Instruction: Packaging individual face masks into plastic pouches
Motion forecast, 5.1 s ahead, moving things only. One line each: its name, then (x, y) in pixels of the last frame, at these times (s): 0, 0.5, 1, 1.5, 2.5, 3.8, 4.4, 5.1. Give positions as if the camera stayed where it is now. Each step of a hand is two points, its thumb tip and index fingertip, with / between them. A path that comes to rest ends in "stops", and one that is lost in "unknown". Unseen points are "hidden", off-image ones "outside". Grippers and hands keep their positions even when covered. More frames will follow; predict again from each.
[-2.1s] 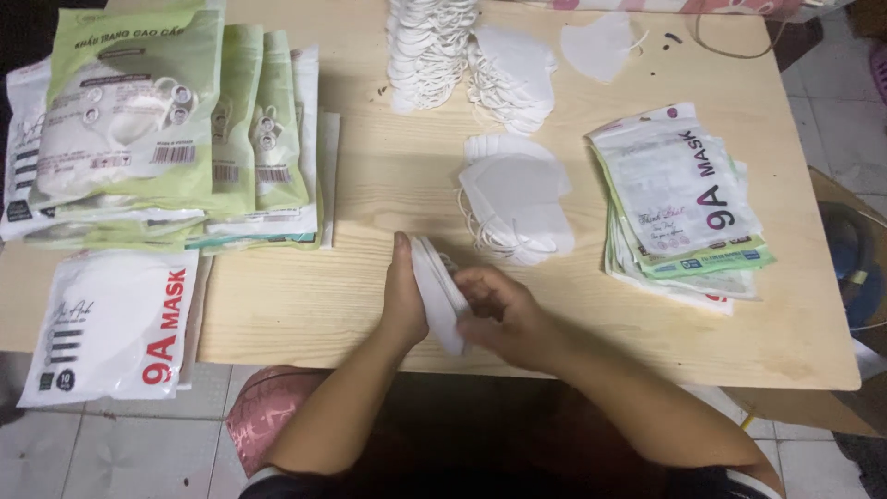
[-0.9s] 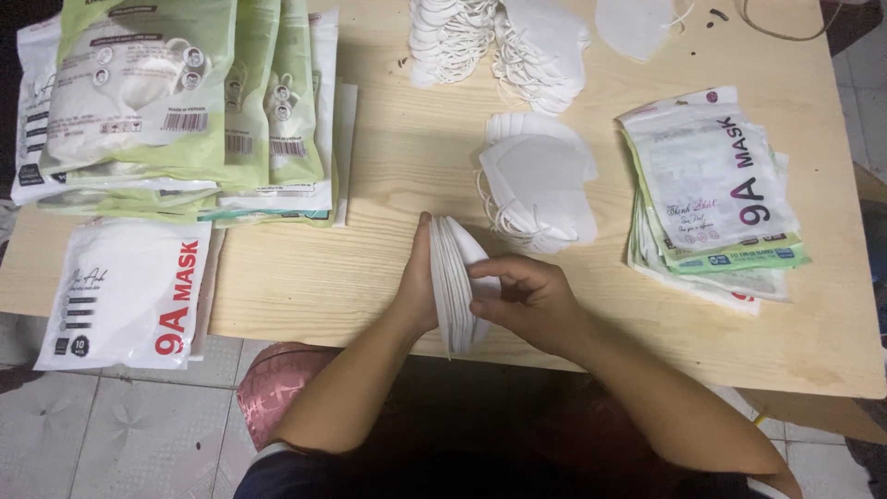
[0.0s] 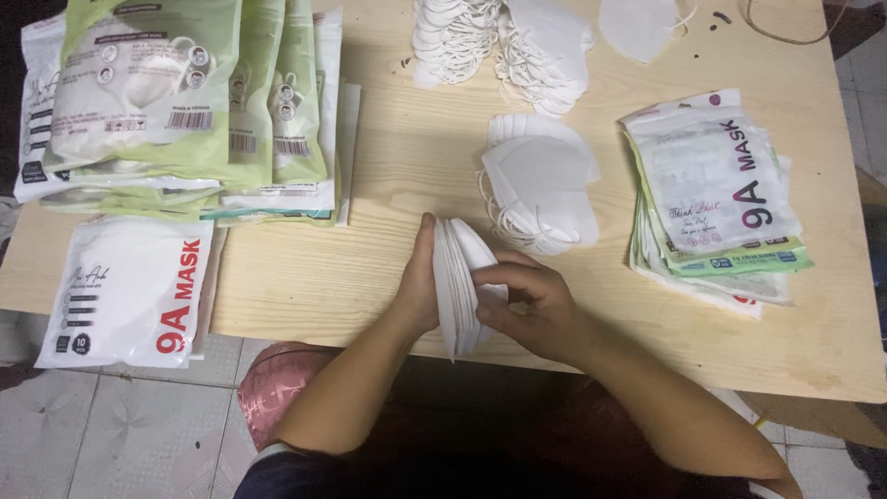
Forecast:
right hand: (478, 307)/(469, 278) (485, 295)/(471, 269) (496, 281)/(478, 246) (480, 298)/(471, 266) (493, 288)/(475, 263) (476, 301)/(473, 267) (485, 290)/(475, 250) (500, 288)/(491, 238)

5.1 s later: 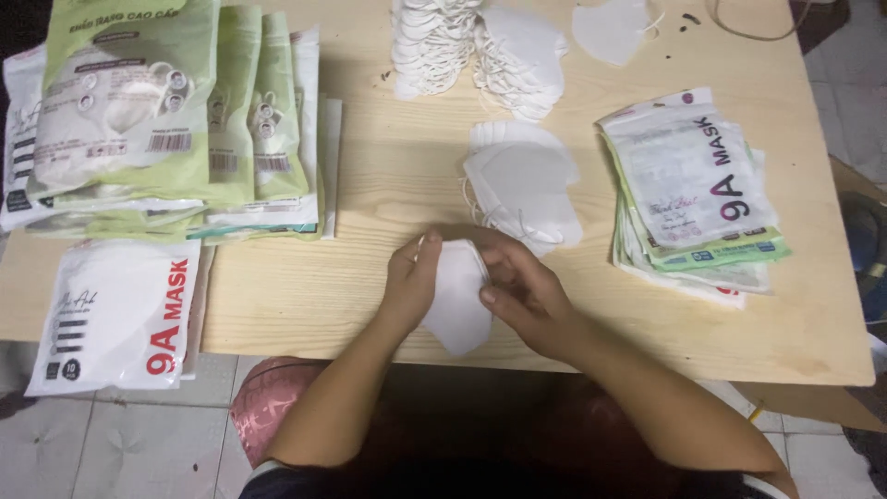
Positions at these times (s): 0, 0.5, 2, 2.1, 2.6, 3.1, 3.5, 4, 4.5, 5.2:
stack of white folded face masks: (459, 294) (484, 235) (568, 293) (587, 305) (600, 339) (572, 347) (626, 326) (697, 293) (657, 306) (623, 328)
white pouch with purple 9A MASK lettering: (686, 169) (686, 169) (686, 169) (686, 169) (703, 153) (728, 123) (671, 145) (569, 263) (523, 288) (523, 288)
light green mask pouch: hidden hidden hidden hidden hidden hidden (542, 160) (484, 198) (444, 223) (689, 142)
left hand: (433, 234)/(450, 251) (450, 255)/(446, 243) (471, 245)/(481, 232) (530, 201)/(528, 183) (631, 91)/(588, 96) (670, 65)/(666, 63) (573, 249)/(587, 232) (552, 324)/(551, 290) (495, 277)/(494, 240) (693, 215)/(713, 202)
right hand: (484, 290)/(474, 242) (530, 257)/(543, 224) (608, 309)/(610, 278) (623, 328)/(625, 299) (630, 354)/(626, 321) (611, 358)/(608, 326) (659, 338)/(661, 313) (734, 319)/(740, 303) (689, 333)/(695, 313) (644, 346)/(655, 309)

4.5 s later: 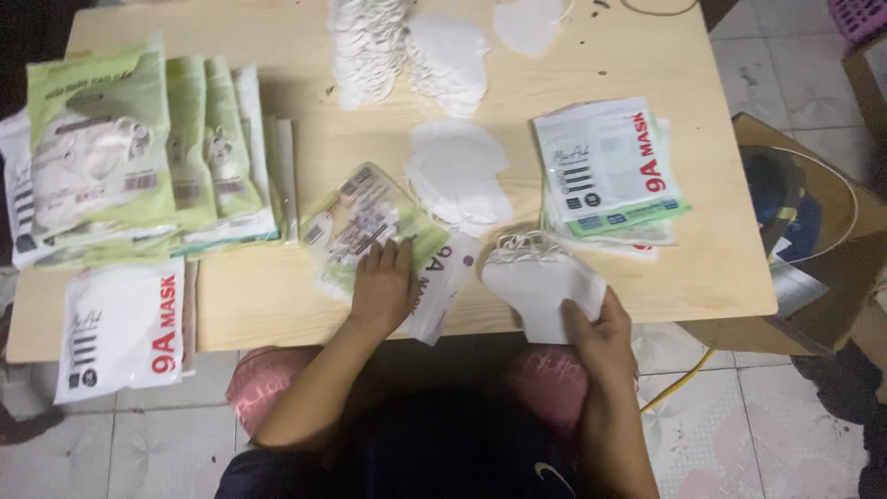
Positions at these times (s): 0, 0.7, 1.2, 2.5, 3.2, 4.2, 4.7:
stack of white folded face masks: (543, 284) (513, 306) (536, 295) (439, 308) (416, 301) (381, 279) (384, 272)
white pouch with purple 9A MASK lettering: (438, 281) (438, 281) (372, 266) (369, 280) (371, 278) (388, 290) (387, 289)
light green mask pouch: (371, 231) (570, 138) (587, 163) stops
left hand: (414, 275)/(408, 243) (566, 203)/(579, 191) (424, 274)/(420, 253) (400, 296)/(397, 273) (403, 300)/(403, 280) (426, 382)/(417, 317) (405, 363)/(423, 324)
right hand: (567, 303)/(574, 286) (529, 319)/(538, 287) (562, 311)/(574, 285) (468, 318)/(467, 293) (444, 315)/(443, 290) (453, 322)/(460, 297) (429, 277)/(421, 251)

